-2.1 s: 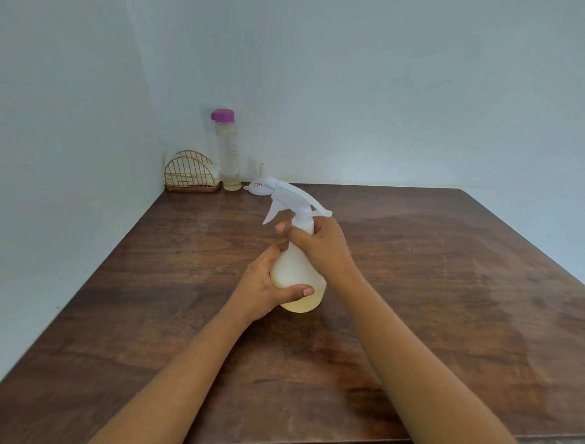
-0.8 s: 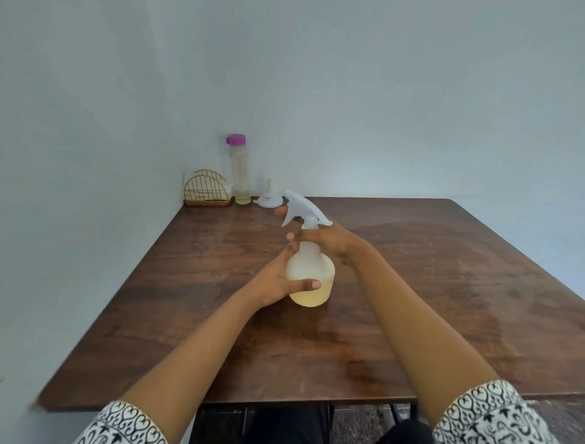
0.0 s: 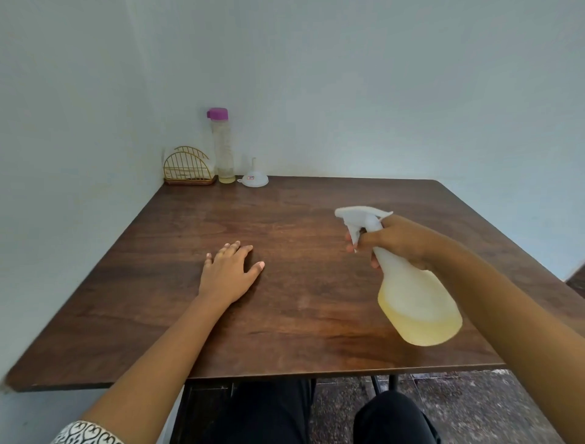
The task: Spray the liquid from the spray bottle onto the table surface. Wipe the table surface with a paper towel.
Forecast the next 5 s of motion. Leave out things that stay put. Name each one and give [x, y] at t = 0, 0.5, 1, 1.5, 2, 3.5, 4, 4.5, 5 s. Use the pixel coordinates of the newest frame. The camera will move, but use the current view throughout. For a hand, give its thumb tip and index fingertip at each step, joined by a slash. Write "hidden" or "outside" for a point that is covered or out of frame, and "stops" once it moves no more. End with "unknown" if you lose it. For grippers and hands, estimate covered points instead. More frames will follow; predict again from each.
spray bottle with white trigger nozzle and yellow liquid: [408, 286] [414, 302] [430, 310] [429, 313] [431, 308] [293, 162] stops
left hand: [262, 260]/[249, 242] [261, 260]/[248, 242] [250, 257]/[238, 243] [233, 254]/[235, 243] [229, 253]/[234, 242] [304, 174]/[281, 156] [304, 175]/[280, 155] [185, 151]/[179, 136] [183, 166]/[187, 148]
right hand: [355, 246]/[348, 240] [354, 255]/[354, 256] [362, 260]/[362, 260] [352, 262]/[351, 260] [356, 258]/[358, 261] [282, 147]/[293, 138] [285, 147]/[292, 141] [259, 153]/[264, 141] [206, 158]/[200, 145]

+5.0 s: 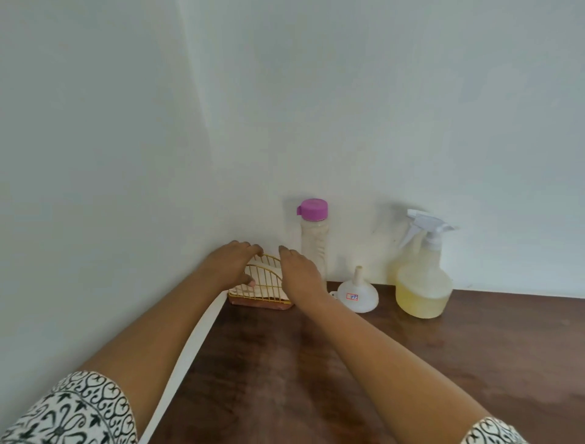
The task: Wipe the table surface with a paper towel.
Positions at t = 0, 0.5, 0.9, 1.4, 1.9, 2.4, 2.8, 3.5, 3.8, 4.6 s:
left hand: [255, 280]/[262, 250] [251, 286]/[261, 250] [257, 277]/[263, 241] [377, 322]/[375, 304] unknown
right hand: [287, 271]/[280, 250] [290, 266]/[283, 264] [310, 227]/[307, 219] [394, 313]/[381, 316] unknown

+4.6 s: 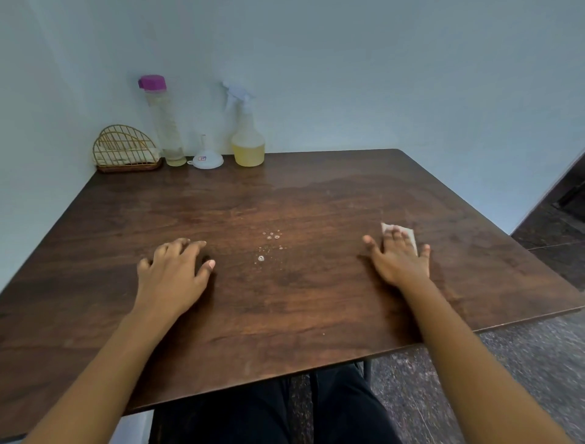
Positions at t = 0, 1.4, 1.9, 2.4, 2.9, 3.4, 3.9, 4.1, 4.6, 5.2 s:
white folded paper towel: [400, 240] [283, 194] [277, 187] [305, 189] [283, 191] [222, 216] [208, 246] [310, 240] [270, 283] [203, 304]
left hand: [210, 258]/[200, 239] [200, 222]/[188, 207] [200, 221]/[187, 205] [190, 221]/[181, 210] [153, 220]/[134, 210] [150, 224]/[138, 212] [152, 224]/[144, 212] [153, 224]/[146, 213] [154, 229]/[147, 216] [110, 247]/[103, 237]
right hand: [366, 238]/[390, 227] [257, 201]/[277, 189] [249, 191]/[273, 184] [279, 189]/[306, 185] [262, 193]/[286, 187] [198, 226]/[220, 209] [177, 262]/[206, 235] [285, 247]/[309, 228] [241, 306]/[271, 262] [162, 344]/[205, 284]

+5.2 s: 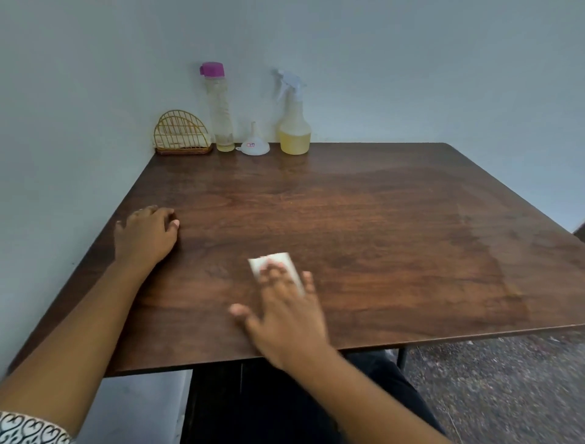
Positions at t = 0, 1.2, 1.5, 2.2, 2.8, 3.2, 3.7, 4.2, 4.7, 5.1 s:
white folded paper towel: [277, 273] [275, 203] [240, 199] [281, 176] [301, 169] [241, 162] [211, 162] [187, 201] [181, 251] [215, 270]
left hand: [174, 221]/[167, 211] [161, 203]/[157, 192] [160, 204]/[156, 191] [161, 201]/[156, 188] [159, 202]/[154, 187] [159, 201]/[154, 186] [160, 201]/[155, 186] [134, 201]/[141, 187] [125, 225]/[136, 207] [137, 238]/[149, 222]
right hand: [234, 307]/[265, 259] [235, 211]/[271, 197] [208, 207]/[234, 192] [252, 176]/[278, 170] [274, 167]/[298, 163] [216, 163]/[236, 157] [180, 164]/[205, 157] [159, 217]/[175, 196] [142, 277]/[169, 241] [168, 297]/[205, 258]

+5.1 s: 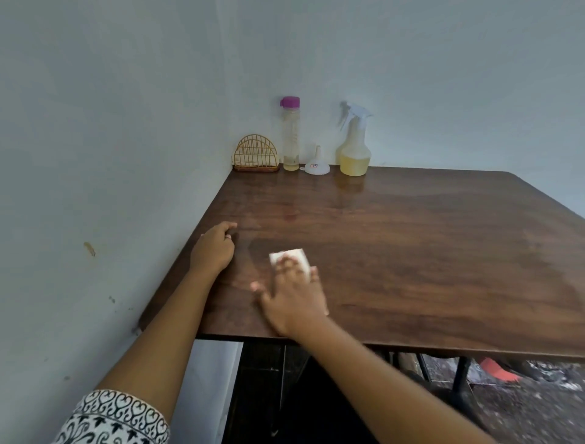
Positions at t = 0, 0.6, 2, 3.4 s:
white folded paper towel: [292, 265] [396, 272] [544, 320] [508, 185]
left hand: [225, 234]/[234, 222] [253, 237]/[255, 225] [381, 265]/[385, 255] [486, 174]/[481, 182]
right hand: [255, 280]/[282, 254] [359, 279]/[383, 259] [571, 347]/[535, 307] [522, 187]/[525, 187]

